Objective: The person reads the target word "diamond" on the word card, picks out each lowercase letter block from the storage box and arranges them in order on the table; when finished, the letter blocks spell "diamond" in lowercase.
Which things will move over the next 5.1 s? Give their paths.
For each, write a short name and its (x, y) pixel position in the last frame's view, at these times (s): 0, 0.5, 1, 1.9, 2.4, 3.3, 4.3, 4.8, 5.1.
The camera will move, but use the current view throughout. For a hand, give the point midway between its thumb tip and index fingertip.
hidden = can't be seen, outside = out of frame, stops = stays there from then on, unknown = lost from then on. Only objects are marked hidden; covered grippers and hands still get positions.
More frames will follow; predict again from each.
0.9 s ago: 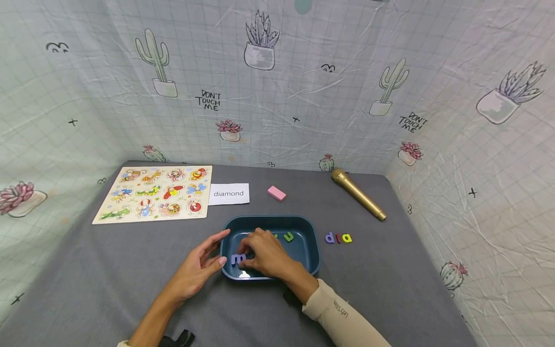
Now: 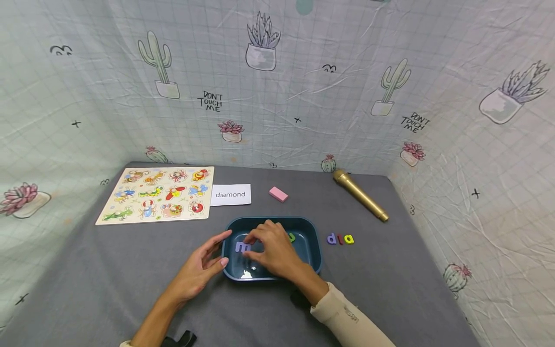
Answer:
purple letter m block: (243, 247) (253, 241) (260, 237) (283, 231) (298, 230) (324, 230) (349, 233) (359, 234) (363, 237)
right hand: (242, 250) (251, 246) (260, 241) (282, 235) (297, 234) (323, 234) (350, 236) (359, 237) (363, 239)

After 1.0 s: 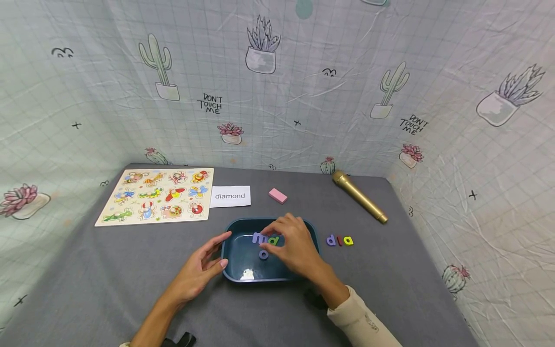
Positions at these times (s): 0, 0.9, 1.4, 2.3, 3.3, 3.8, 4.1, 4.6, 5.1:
purple letter m block: (260, 238) (282, 232) (297, 231) (324, 232) (349, 234) (359, 235) (362, 238) (362, 243) (361, 243)
right hand: (260, 242) (281, 236) (297, 235) (323, 235) (349, 237) (359, 238) (362, 240) stops

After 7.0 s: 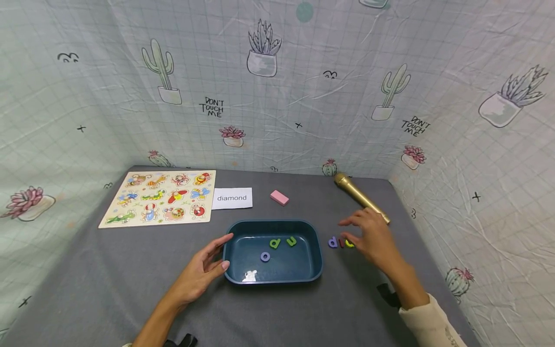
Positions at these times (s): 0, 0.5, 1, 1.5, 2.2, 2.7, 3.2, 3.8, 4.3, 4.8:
purple letter o block: (265, 256) (265, 256) (265, 256) (265, 256) (265, 256) (265, 256) (265, 257) (267, 258) (266, 249) (267, 242)
right hand: (340, 231) (319, 235) (294, 243) (277, 251) (262, 254) (261, 255) (261, 260) (261, 260) (261, 252) (263, 245)

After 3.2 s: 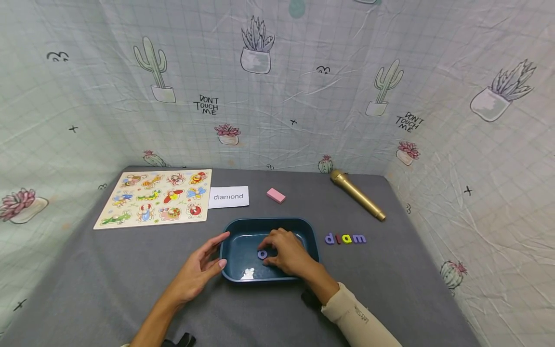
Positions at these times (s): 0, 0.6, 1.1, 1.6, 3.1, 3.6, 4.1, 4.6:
purple letter o block: (262, 254) (263, 255) (262, 246) (264, 240) (306, 230) (318, 229) (332, 230) (349, 230)
right hand: (258, 257) (258, 257) (258, 249) (259, 242) (302, 233) (315, 232) (331, 232) (347, 231)

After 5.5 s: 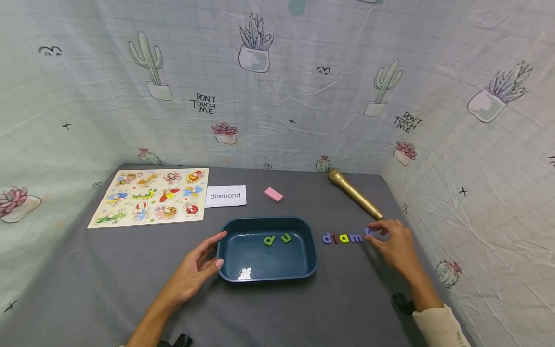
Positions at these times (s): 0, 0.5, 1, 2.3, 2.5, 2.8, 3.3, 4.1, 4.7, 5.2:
right hand: (366, 233) (368, 238) (366, 240) (367, 234) (363, 226) (350, 223) (323, 231) (284, 244) stops

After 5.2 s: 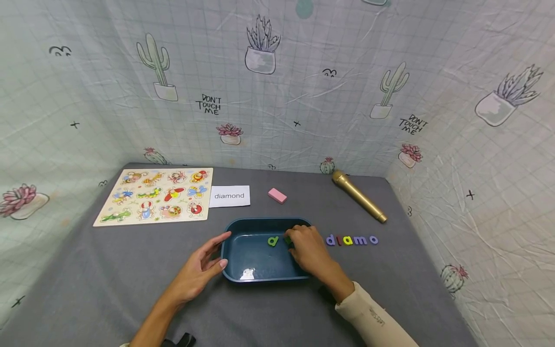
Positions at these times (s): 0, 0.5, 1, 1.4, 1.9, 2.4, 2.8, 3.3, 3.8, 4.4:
green letter n block: (289, 242) (287, 249) (281, 249) (275, 250) (274, 252) (274, 252) (276, 248) (283, 245) (299, 242) (317, 239)
right hand: (285, 245) (282, 253) (271, 250) (270, 252) (268, 253) (269, 254) (271, 251) (279, 248) (295, 245) (314, 242)

